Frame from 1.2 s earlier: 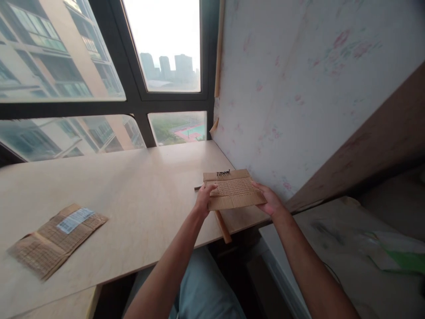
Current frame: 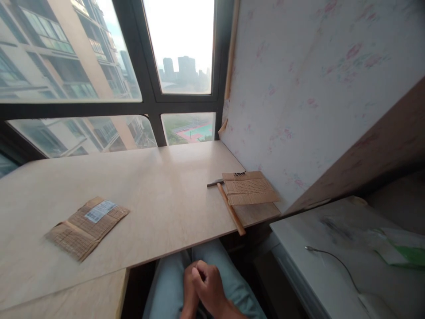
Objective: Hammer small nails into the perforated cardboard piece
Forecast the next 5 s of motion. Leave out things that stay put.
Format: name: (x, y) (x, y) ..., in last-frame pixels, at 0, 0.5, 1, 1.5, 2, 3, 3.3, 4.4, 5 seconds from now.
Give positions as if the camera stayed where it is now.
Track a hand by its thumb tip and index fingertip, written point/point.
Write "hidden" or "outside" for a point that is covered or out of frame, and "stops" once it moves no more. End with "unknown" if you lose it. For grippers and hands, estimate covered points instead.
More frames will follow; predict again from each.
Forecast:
perforated cardboard piece: (249, 188) (249, 188) (249, 188) (249, 188) (247, 189) outside outside outside outside
right hand: (195, 266)/(202, 279) (191, 261)/(195, 273) (199, 260)/(204, 273) (277, 198)/(275, 200) (271, 194)/(272, 194) (115, 278)/(121, 278) (82, 285)/(69, 286) (71, 297)/(60, 293) (55, 301)/(49, 304)

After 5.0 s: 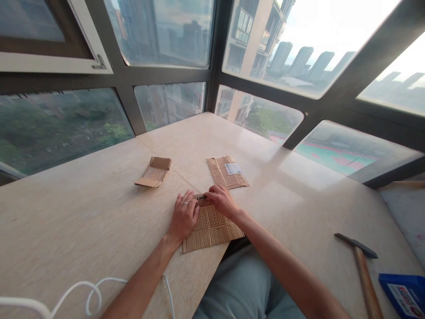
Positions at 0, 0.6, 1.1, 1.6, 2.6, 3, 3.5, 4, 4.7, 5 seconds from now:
perforated cardboard piece: (210, 224) (203, 233) (204, 232) (204, 233) (208, 228) (207, 229) (213, 226) (215, 220) (212, 212) (210, 215)
right hand: (207, 197)/(204, 196) (197, 205)/(196, 201) (197, 205)/(197, 203) (198, 205)/(197, 203) (198, 200)/(198, 203) (198, 199)/(201, 201) (200, 195)/(201, 207) (202, 197)/(201, 202) (201, 192)/(201, 200) (199, 196)/(199, 202)

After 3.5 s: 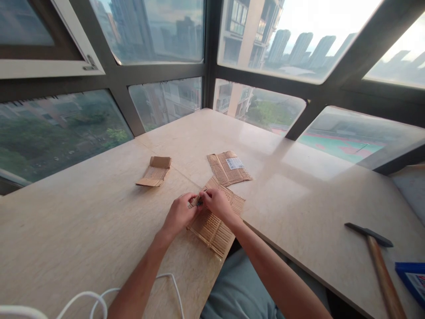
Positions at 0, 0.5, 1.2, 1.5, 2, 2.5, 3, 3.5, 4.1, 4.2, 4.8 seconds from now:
perforated cardboard piece: (216, 222) (219, 216) (215, 209) (213, 211) (213, 209) (213, 207) (212, 207) (212, 208) (212, 208) (213, 209) (208, 207)
left hand: (199, 205)/(199, 198) (199, 203)/(200, 197) (198, 203)/(198, 200) (196, 196)/(197, 201) (195, 196)/(195, 204) (196, 196)/(195, 204) (193, 195)/(194, 203) (195, 196)/(195, 204) (195, 196)/(195, 204) (195, 196)/(194, 204) (190, 196)/(186, 205)
right hand: (202, 192)/(203, 203) (204, 193)/(203, 199) (203, 189)/(203, 197) (201, 193)/(201, 199) (200, 196)/(201, 203) (200, 196)/(199, 201) (199, 194)/(197, 198) (199, 193)/(202, 202) (200, 190)/(203, 198) (201, 191)/(201, 198) (220, 176)/(221, 177)

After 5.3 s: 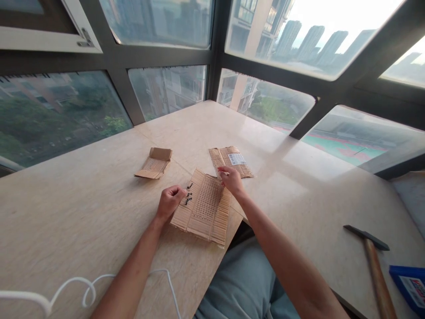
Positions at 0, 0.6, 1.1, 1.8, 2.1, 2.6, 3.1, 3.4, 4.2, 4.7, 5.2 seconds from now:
perforated cardboard piece: (203, 208) (206, 206) (204, 206) (204, 206) (205, 205) (205, 205) (205, 204) (205, 204) (205, 203) (204, 203) (208, 198)
small black nail: hidden hidden hidden hidden hidden hidden hidden (193, 187) (220, 176) hidden hidden
right hand: (221, 172)/(216, 169) (194, 188)/(195, 193) (209, 177)/(206, 181) (202, 177)/(208, 189) (191, 187)/(192, 196) (191, 186)/(195, 192) (192, 186)/(197, 195) (192, 188)/(194, 185) (224, 174)/(221, 177) (221, 176)/(222, 187) (192, 191)/(193, 197)

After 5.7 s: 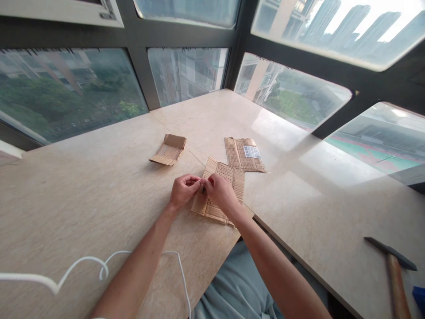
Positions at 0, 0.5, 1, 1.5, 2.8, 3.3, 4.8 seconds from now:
perforated cardboard piece: (220, 191) (221, 193) (219, 192) (221, 193) (216, 190) (218, 188) (215, 180)
right hand: (204, 179)/(206, 187) (207, 184)/(203, 189) (204, 181)/(204, 187) (208, 179)/(208, 180) (248, 176)/(245, 174) (206, 185)/(208, 183) (204, 185)/(198, 189)

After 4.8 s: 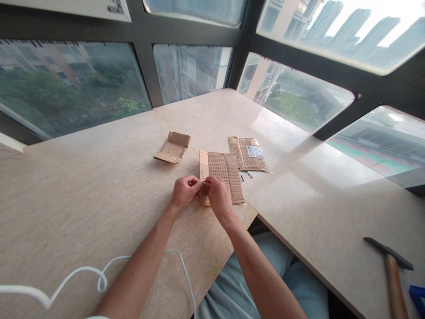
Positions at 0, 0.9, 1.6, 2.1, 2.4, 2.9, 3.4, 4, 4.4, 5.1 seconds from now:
perforated cardboard piece: (220, 178) (214, 178) (209, 175) (220, 178) (259, 205) (302, 237) (343, 256) (363, 266) (321, 267) (303, 229)
blue plastic container: (418, 298) (418, 298) (418, 298) (418, 298) (418, 298) (418, 298) (418, 298) (418, 298) outside (324, 215)
small black nail: hidden (218, 176) (237, 173) hidden hidden hidden hidden hidden hidden hidden
left hand: (205, 182)/(201, 186) (199, 180)/(197, 184) (191, 173)/(189, 175) (199, 169)/(195, 169) (240, 197)/(229, 190) (284, 244)/(271, 226) (325, 264)/(303, 252) (355, 274)/(328, 255) (313, 268)/(295, 254) (314, 268)/(287, 237)
right hand: (209, 183)/(204, 187) (223, 177)/(217, 178) (242, 173)/(240, 171) (276, 217)/(270, 214) (288, 227)/(271, 214) (339, 256)/(316, 242) (402, 293)/(370, 272) outside outside (370, 250)/(358, 242)

